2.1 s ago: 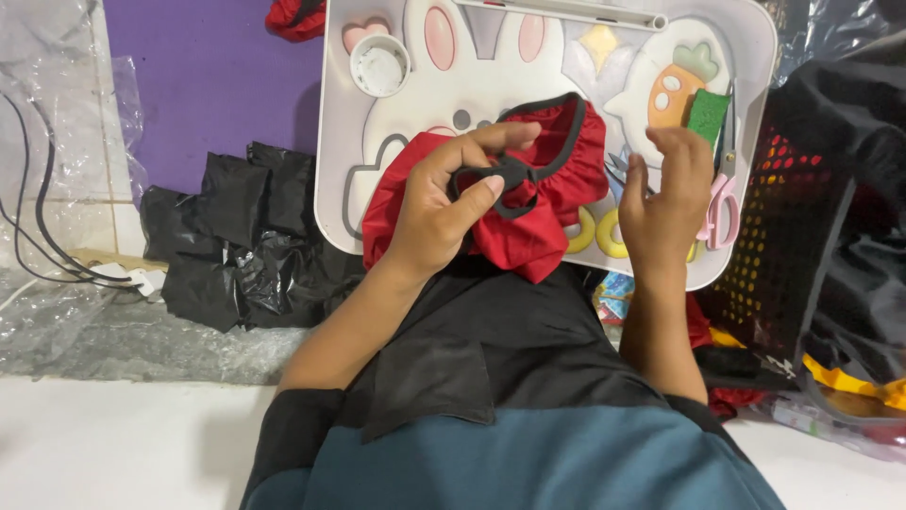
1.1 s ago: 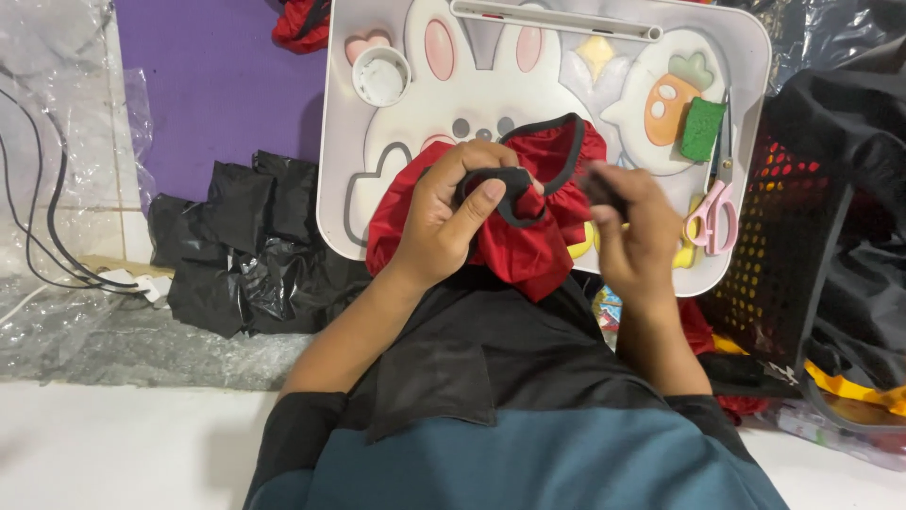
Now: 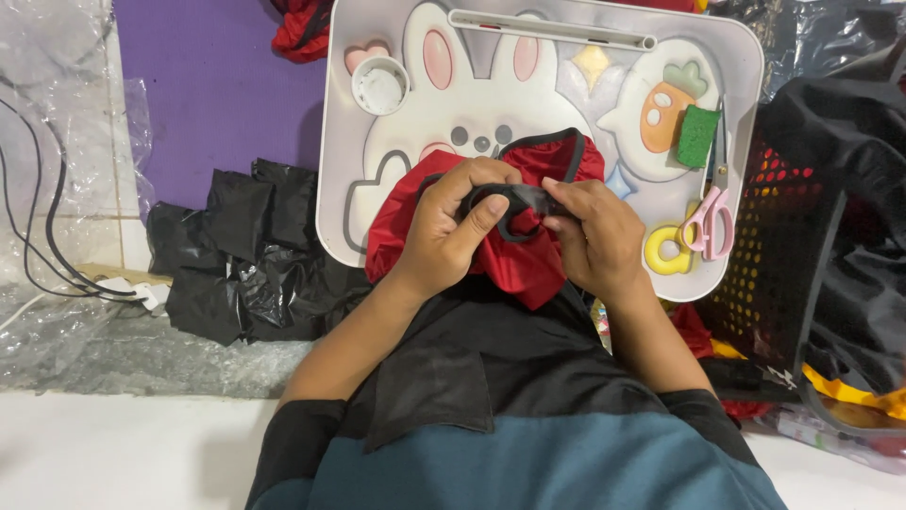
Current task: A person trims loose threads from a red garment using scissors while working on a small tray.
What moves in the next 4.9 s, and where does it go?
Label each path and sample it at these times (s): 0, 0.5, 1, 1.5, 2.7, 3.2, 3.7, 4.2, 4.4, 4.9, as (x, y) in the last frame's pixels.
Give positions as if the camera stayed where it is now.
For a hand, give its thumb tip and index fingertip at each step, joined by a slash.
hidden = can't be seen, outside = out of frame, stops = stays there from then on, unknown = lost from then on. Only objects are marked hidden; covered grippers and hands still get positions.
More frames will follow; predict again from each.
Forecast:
small black thread snips: (552, 204) (563, 204) (561, 202) (554, 207) (565, 203) (559, 206) (540, 208) (596, 218) (586, 245) (574, 269)
left hand: (503, 194)/(512, 203) (503, 191)/(514, 202) (509, 194)/(519, 207) (512, 195)/(522, 208) (506, 197)/(516, 208) (506, 195)/(517, 206) (499, 192)/(518, 204) (517, 202)/(527, 207) (529, 213)/(533, 207) (516, 201)/(524, 211)
right hand: (545, 212)/(545, 176) (558, 221)/(557, 179) (555, 215)/(556, 179) (548, 218)/(549, 184) (557, 216)/(557, 182) (553, 218)/(553, 182) (538, 221)/(541, 187) (550, 211)/(567, 173) (546, 207)/(551, 196) (556, 195)/(557, 210)

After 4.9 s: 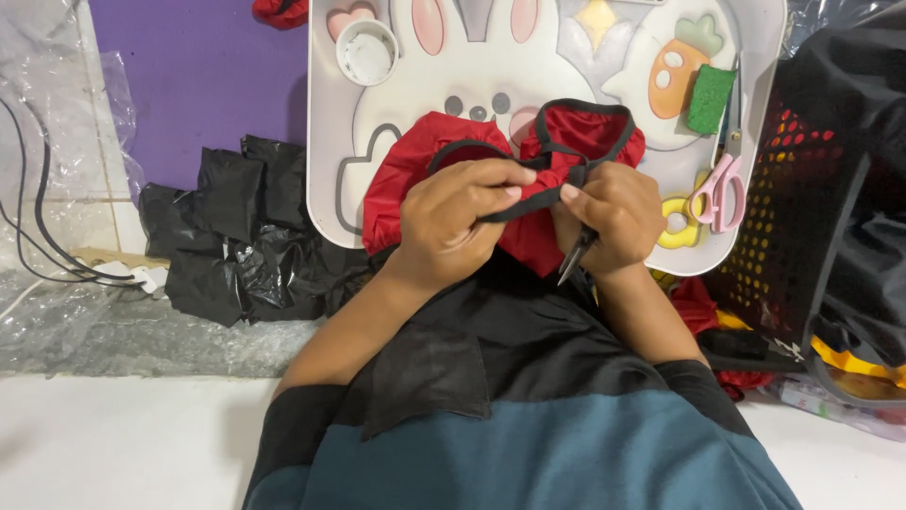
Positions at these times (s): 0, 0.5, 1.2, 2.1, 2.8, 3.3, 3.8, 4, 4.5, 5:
red garment with black trim: (521, 221) (516, 205) (512, 209) (517, 208) (508, 207) (507, 215) stops
small black thread snips: (578, 252) (571, 198) (594, 188) (566, 215) (563, 173) (552, 180) stops
left hand: (515, 181)/(524, 192) (506, 170)/(509, 182) (507, 178)/(502, 187) (523, 184)/(522, 153) (501, 167)/(494, 150) (508, 174)/(506, 156) (500, 170)/(502, 153) (502, 171)/(502, 154) (504, 175)/(502, 160) (508, 178)/(505, 163)
right hand: (559, 173)/(560, 189) (559, 211)/(573, 172) (595, 205)/(595, 174) (544, 172)/(558, 177) (556, 190)/(557, 151) (548, 190)/(544, 161) (548, 191)/(543, 165) (552, 194)/(547, 165) stops

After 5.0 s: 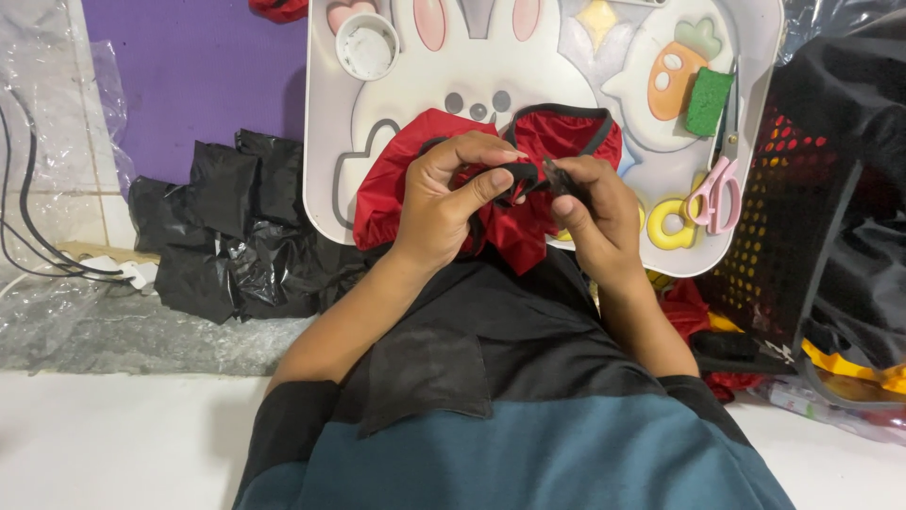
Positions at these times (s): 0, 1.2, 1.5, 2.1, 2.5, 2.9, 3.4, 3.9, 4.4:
red garment with black trim: (507, 214) (508, 218) (507, 219) (510, 217) (507, 193) (516, 214) (515, 216) (529, 188) (527, 141)
small black thread snips: (562, 180) (558, 189) (561, 191) (571, 180) (591, 202) (586, 181) (568, 184) stops
left hand: (512, 175)/(509, 159) (528, 187)/(525, 174) (522, 181)/(521, 169) (519, 183)/(504, 163) (545, 205)/(524, 181) (537, 192)/(525, 173) (532, 190)/(519, 181) (533, 191)/(521, 187) (549, 204)/(554, 165)
right hand: (558, 195)/(551, 169) (557, 202)/(553, 175) (566, 208)/(551, 177) (576, 193)/(562, 164) (553, 183)/(557, 171) (564, 190)/(580, 150) (564, 197)/(571, 166) (573, 201)/(574, 167) (571, 202)/(571, 158)

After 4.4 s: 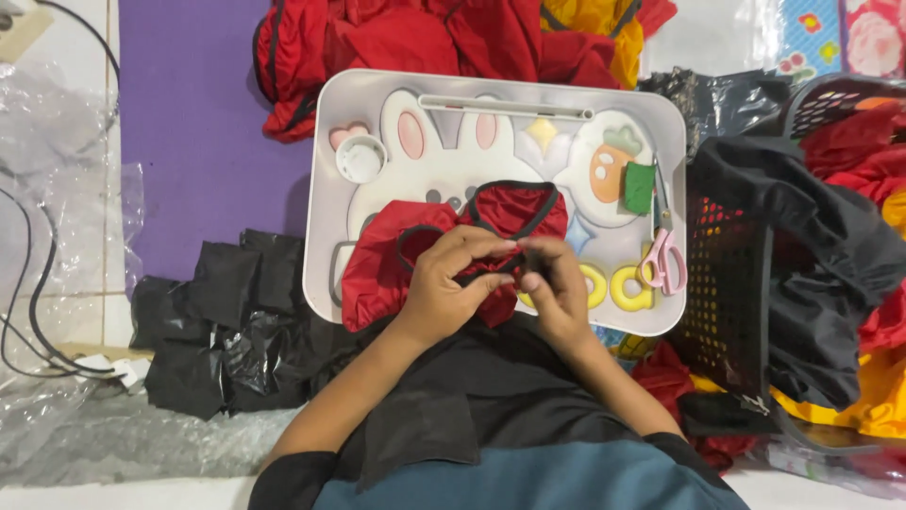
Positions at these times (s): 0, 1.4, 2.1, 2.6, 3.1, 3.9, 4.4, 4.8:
red garment with black trim: (488, 227) (499, 265) (497, 283) (501, 275) (503, 263) (507, 293) (494, 285) (497, 273)
small black thread snips: (534, 261) (542, 256) (530, 251) (543, 241) (540, 238) (536, 264) (540, 215) (549, 215)
left hand: (513, 274)/(511, 242) (517, 270)/(511, 253) (516, 267)/(512, 252) (519, 255)/(509, 238) (518, 243)/(506, 226) (515, 257)/(514, 249) (486, 227)/(502, 239) (498, 227)/(500, 223)
right hand: (533, 274)/(528, 240) (531, 264)/(534, 231) (528, 260)/(522, 237) (544, 253)/(543, 222) (538, 248)/(537, 222) (536, 258)/(524, 247) (523, 223)/(519, 221) (518, 220)/(521, 209)

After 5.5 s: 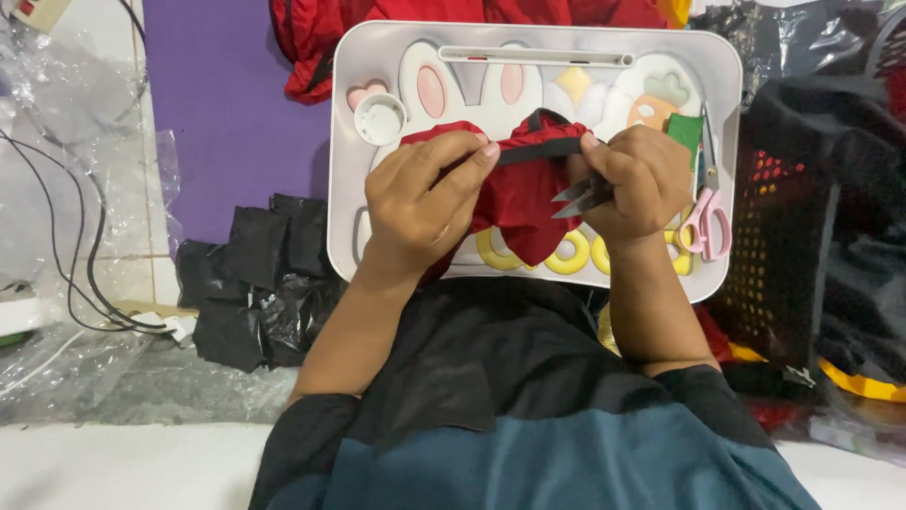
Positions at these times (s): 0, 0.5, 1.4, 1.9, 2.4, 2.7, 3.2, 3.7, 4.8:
red garment with black trim: (510, 195) (522, 208) (542, 214) (534, 195) (537, 185) (541, 188) (521, 231) (533, 234) (533, 230)
small black thread snips: (585, 195) (560, 184) (611, 88) (590, 152) (605, 212) (625, 211) (646, 136) (590, 163) (583, 211)
left hand: (488, 151)/(501, 151) (525, 171)/(530, 162) (522, 161)/(531, 170) (522, 183)/(528, 170) (506, 161)/(504, 169) (483, 148)/(480, 149) (418, 167)/(433, 175) (525, 167)/(520, 153) (540, 191)/(538, 206)
right hand: (581, 127)/(585, 137) (543, 173)/(539, 161) (584, 115)/(567, 119) (538, 178)/(537, 148) (597, 144)/(610, 158) (604, 144)/(613, 143) (610, 156)/(602, 151) (550, 184)/(554, 176) (536, 208)/(536, 187)

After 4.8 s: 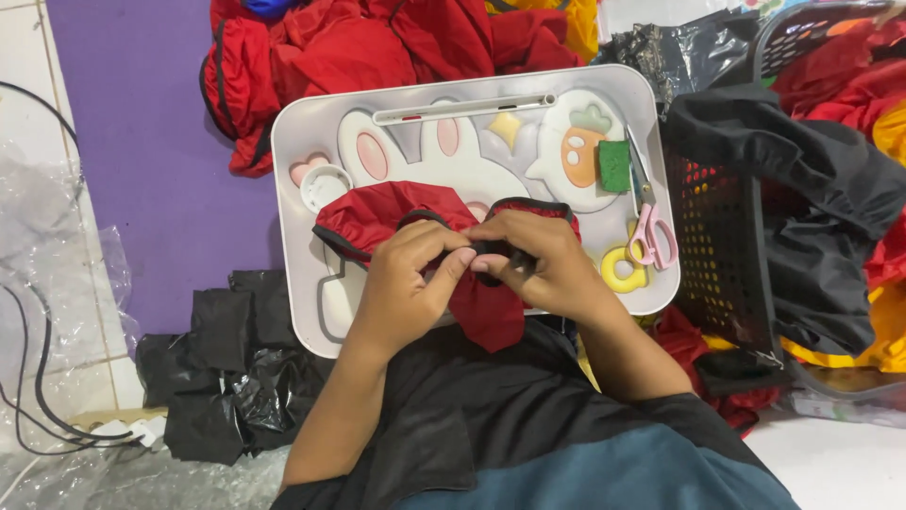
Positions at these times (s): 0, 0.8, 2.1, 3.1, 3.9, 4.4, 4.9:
red garment with black trim: (474, 283) (480, 276) (457, 287) (466, 264) (475, 278) (460, 264) (446, 260)
small black thread snips: (518, 258) (549, 184) (524, 217) (543, 235) (571, 189) (541, 243) (540, 278)
left hand: (473, 248)/(475, 261) (456, 213)/(471, 233) (449, 232)/(453, 241) (442, 217)/(449, 211) (431, 241)/(445, 253) (440, 233)/(449, 216) (382, 241)/(392, 254)
right hand: (474, 261)/(471, 242) (495, 190)/(491, 202) (470, 230)/(471, 217) (498, 207)/(491, 206) (522, 205)/(514, 208) (482, 237)/(495, 199) (509, 214)/(518, 227)

